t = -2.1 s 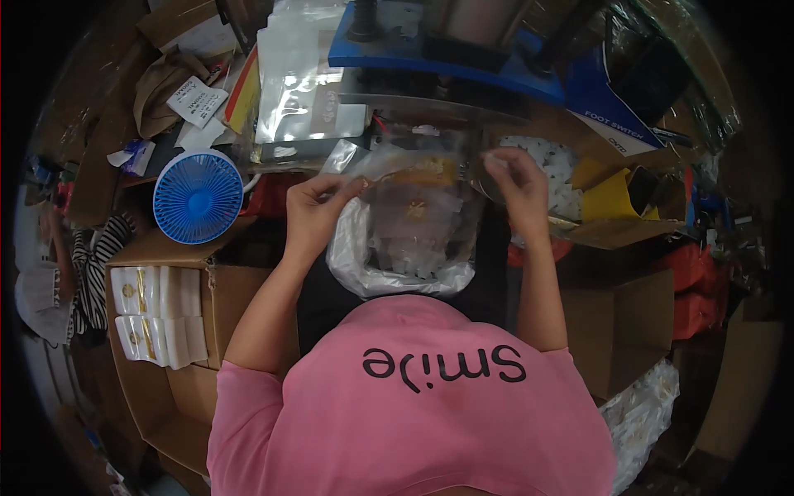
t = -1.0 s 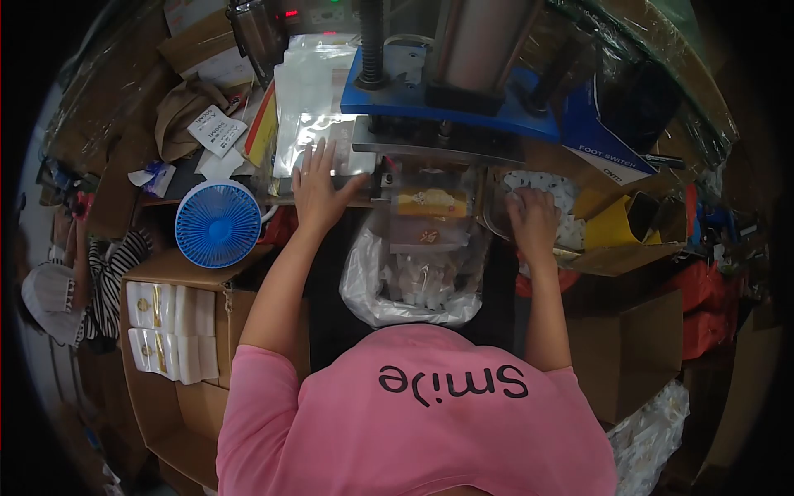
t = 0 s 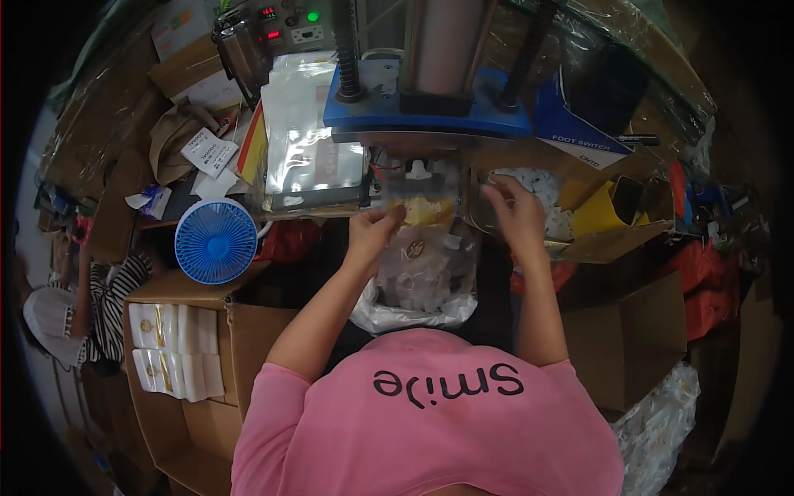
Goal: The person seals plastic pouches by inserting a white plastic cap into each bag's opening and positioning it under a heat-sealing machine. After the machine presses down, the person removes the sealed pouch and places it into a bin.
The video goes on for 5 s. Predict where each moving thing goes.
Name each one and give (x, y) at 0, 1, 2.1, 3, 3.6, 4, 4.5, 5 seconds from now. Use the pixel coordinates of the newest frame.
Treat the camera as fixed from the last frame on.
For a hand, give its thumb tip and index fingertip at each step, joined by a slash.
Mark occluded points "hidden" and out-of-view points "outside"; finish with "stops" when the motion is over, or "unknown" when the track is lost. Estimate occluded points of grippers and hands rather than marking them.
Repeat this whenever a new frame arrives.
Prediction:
clear pouch with gold print: (316, 166) (389, 231) (416, 214) hidden hidden hidden hidden hidden
clear pouch with gold print: hidden (315, 163) (322, 188) (418, 232) (421, 214) hidden hidden hidden
clear pouch with gold print: hidden hidden hidden (317, 171) (318, 181) (382, 227) (417, 236) (418, 211)
white plastic spout cap: hidden hidden (515, 190) (419, 176) (416, 176) (415, 176) hidden hidden
white plastic spout cap: hidden hidden hidden hidden (497, 189) (438, 208) (418, 176) hidden
left hand: (404, 212)/(404, 217) (376, 248)/(374, 244) (325, 208)/(315, 191) (402, 221)/(403, 225) (335, 199)/(323, 182) (370, 245)/(372, 242) (405, 213)/(405, 218) (354, 176)/(347, 174)
right hand: (486, 194)/(493, 183) (436, 226)/(437, 210) (511, 193)/(513, 178) (466, 195)/(470, 178) (494, 189)/(497, 181) (442, 214)/(447, 197) (475, 192)/(488, 168) (506, 218)/(508, 212)

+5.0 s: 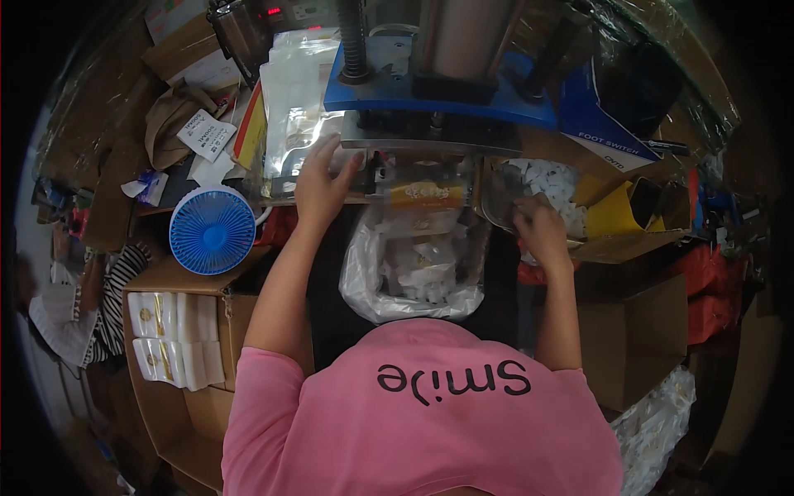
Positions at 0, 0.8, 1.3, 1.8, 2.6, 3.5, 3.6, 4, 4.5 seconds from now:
clear pouch with gold print: (315, 151) (420, 247) (429, 217) (426, 205) hidden hidden hidden hidden hidden
clear pouch with gold print: hidden hidden (314, 143) (315, 170) (430, 226) (416, 216) (416, 216) hidden hidden
clear pouch with gold print: hidden hidden hidden hidden (314, 125) (321, 175) (359, 193) (419, 242) (425, 216)
white plastic spout cap: (519, 208) (434, 219) hidden hidden hidden hidden hidden hidden hidden
white plastic spout cap: hidden hidden hidden (526, 187) (429, 158) (425, 173) (424, 175) hidden hidden
white plastic spout cap: hidden hidden hidden hidden hidden (513, 185) (490, 187) (431, 209) (426, 226)
left hand: (359, 162)/(351, 159) (401, 247)/(405, 248) (410, 184)/(414, 193) (314, 200)/(312, 184) (413, 198)/(414, 205) (317, 199)/(320, 193) (345, 211)/(348, 206) (407, 243)/(410, 242) (409, 190)/(413, 199)
right hand: (519, 212)/(522, 205) (435, 232)/(429, 218) (525, 193)/(531, 181) (521, 185)/(520, 173) (511, 182)/(523, 172) (514, 197)/(516, 176) (495, 199)/(497, 177) (439, 215)/(438, 198) (402, 264)/(405, 240)

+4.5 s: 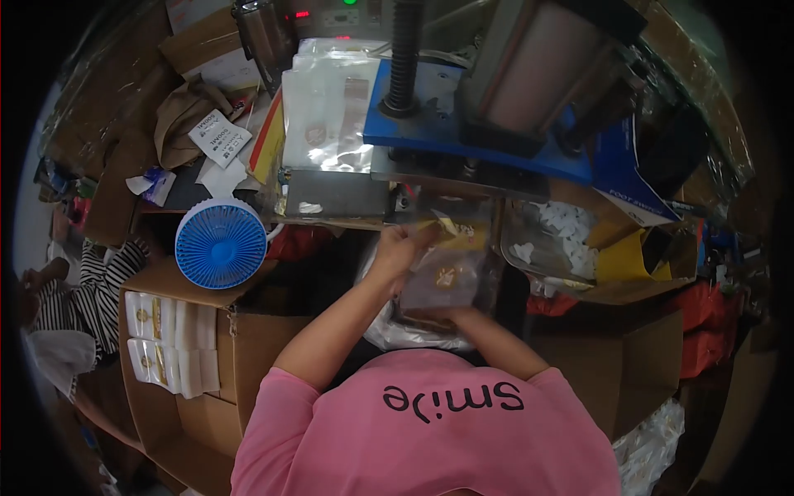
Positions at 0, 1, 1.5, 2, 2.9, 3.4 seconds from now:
clear pouch with gold print: (447, 254) (445, 302) hidden hidden hidden hidden
clear pouch with gold print: (329, 144) (351, 179) (360, 193) (450, 288) (459, 271) (459, 271)
clear pouch with gold print: hidden hidden hidden (337, 172) (337, 172) (388, 226)
white plastic spout cap: (448, 266) (434, 294) hidden hidden hidden hidden
white plastic spout cap: hidden (531, 255) (519, 238) (482, 263) (463, 221) (452, 198)
white plastic spout cap: hidden hidden hidden hidden (540, 218) (524, 226)
left hand: (432, 225)/(434, 233) (367, 177)/(346, 140) (354, 218)/(356, 213) (422, 278)/(423, 275) (404, 199)/(390, 188) (368, 249)/(369, 245)
right hand: (411, 291)/(416, 267) (531, 264)/(528, 248) (516, 248)/(520, 231) (483, 267)/(487, 255) (536, 226)/(545, 211) (527, 235)/(527, 218)

